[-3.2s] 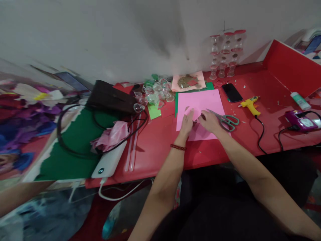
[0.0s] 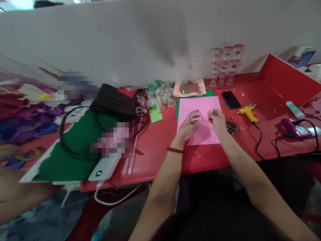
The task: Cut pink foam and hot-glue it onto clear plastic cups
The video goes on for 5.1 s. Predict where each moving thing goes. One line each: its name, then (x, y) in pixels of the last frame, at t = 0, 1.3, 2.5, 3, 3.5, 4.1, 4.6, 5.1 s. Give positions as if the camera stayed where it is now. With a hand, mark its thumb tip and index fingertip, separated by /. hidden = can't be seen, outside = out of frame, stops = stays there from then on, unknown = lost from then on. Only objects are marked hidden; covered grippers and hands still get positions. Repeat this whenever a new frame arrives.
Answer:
clear plastic cup: (196, 118) (193, 119) (202, 124) (203, 123) (203, 124) (206, 123) (202, 120) (202, 122)
left hand: (201, 124)/(198, 112) (188, 110)/(193, 109) (202, 114)/(204, 121) (203, 115)/(204, 117) (203, 116)/(204, 119) (208, 118)/(206, 120) (203, 120)/(201, 114) (204, 122)/(203, 116)
right hand: (206, 110)/(210, 113) (200, 123)/(201, 122) (205, 116)/(204, 119) (207, 110)/(206, 116) (204, 113)/(203, 117) (207, 108)/(207, 116) (211, 108)/(209, 110) (205, 114)/(204, 117)

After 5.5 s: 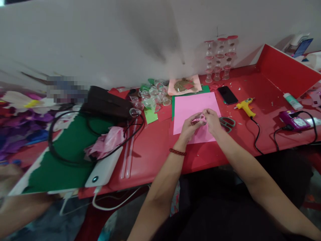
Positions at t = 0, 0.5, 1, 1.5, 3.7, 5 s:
left hand: (205, 122)/(203, 114) (204, 122)/(203, 113) (204, 123)/(203, 112) (198, 121)/(198, 109) (191, 115)/(191, 122) (202, 121)/(197, 111)
right hand: (202, 110)/(203, 114) (201, 110)/(202, 114) (200, 109)/(202, 114) (207, 101)/(206, 112) (199, 123)/(196, 123) (201, 111)/(201, 116)

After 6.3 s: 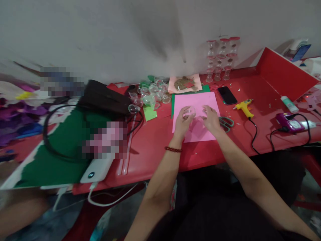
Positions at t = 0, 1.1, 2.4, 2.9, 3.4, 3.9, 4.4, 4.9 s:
yellow hot glue gun: (244, 107) (222, 95) (209, 110) (210, 110) (209, 111) (207, 112) stops
left hand: (194, 113)/(190, 107) (186, 108)/(188, 107) (188, 113)/(190, 108) (187, 112)/(190, 108) (188, 112)/(188, 108) (188, 111)/(188, 108) stops
right hand: (202, 115)/(200, 110) (218, 104)/(217, 101) (204, 117)/(206, 119) (205, 116)/(208, 119) (204, 117)/(208, 121) (202, 119)/(207, 121) (202, 120)/(207, 121) (202, 121)/(204, 120)

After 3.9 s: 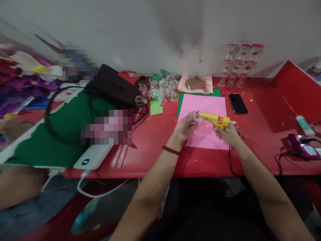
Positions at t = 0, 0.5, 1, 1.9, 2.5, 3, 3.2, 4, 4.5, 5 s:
clear plastic cup: (196, 117) (194, 116) (193, 115) (192, 113) (190, 112) (191, 112) (191, 112) (192, 113) (195, 115) (196, 117)
left hand: (196, 114)/(197, 112) (197, 114)/(196, 111) (195, 113)/(194, 110) (189, 111)/(189, 106) (188, 111)/(188, 106) (188, 111)/(187, 107) (188, 111)/(187, 106) (190, 111)/(190, 107) (190, 112)/(193, 109) (192, 111)/(197, 112)
right hand: (210, 127)/(214, 129) (210, 128)/(214, 129) (209, 129)/(211, 127) (209, 130)/(212, 130) (211, 126)/(216, 129) (211, 126)/(215, 128) (210, 127)/(215, 129) (213, 124)/(214, 126) (213, 123)/(215, 122) (213, 122)/(215, 122)

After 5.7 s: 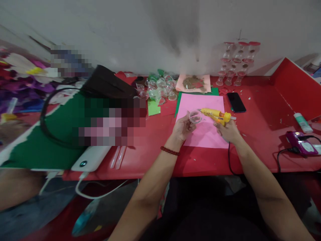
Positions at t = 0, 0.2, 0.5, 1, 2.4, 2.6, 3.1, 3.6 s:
clear plastic cup: (195, 118) (193, 117) (192, 116) (189, 115) (187, 114) (188, 114) (187, 113) (184, 115)
yellow hot glue gun: (218, 116) (219, 116) (219, 116) (217, 116) (214, 121) (215, 119) (237, 110) (252, 123)
left hand: (190, 111)/(196, 113) (189, 110)/(195, 113) (188, 110)/(194, 112) (186, 110)/(191, 111) (182, 107)/(188, 109) (183, 108)/(188, 109) (181, 107)/(187, 109) (190, 115)/(190, 110)
right hand: (211, 122)/(212, 121) (212, 121)/(211, 120) (211, 122)/(212, 121) (211, 123)/(211, 122) (208, 128)/(210, 128) (209, 125)/(212, 126) (228, 114)/(232, 118) (248, 123)/(255, 117)

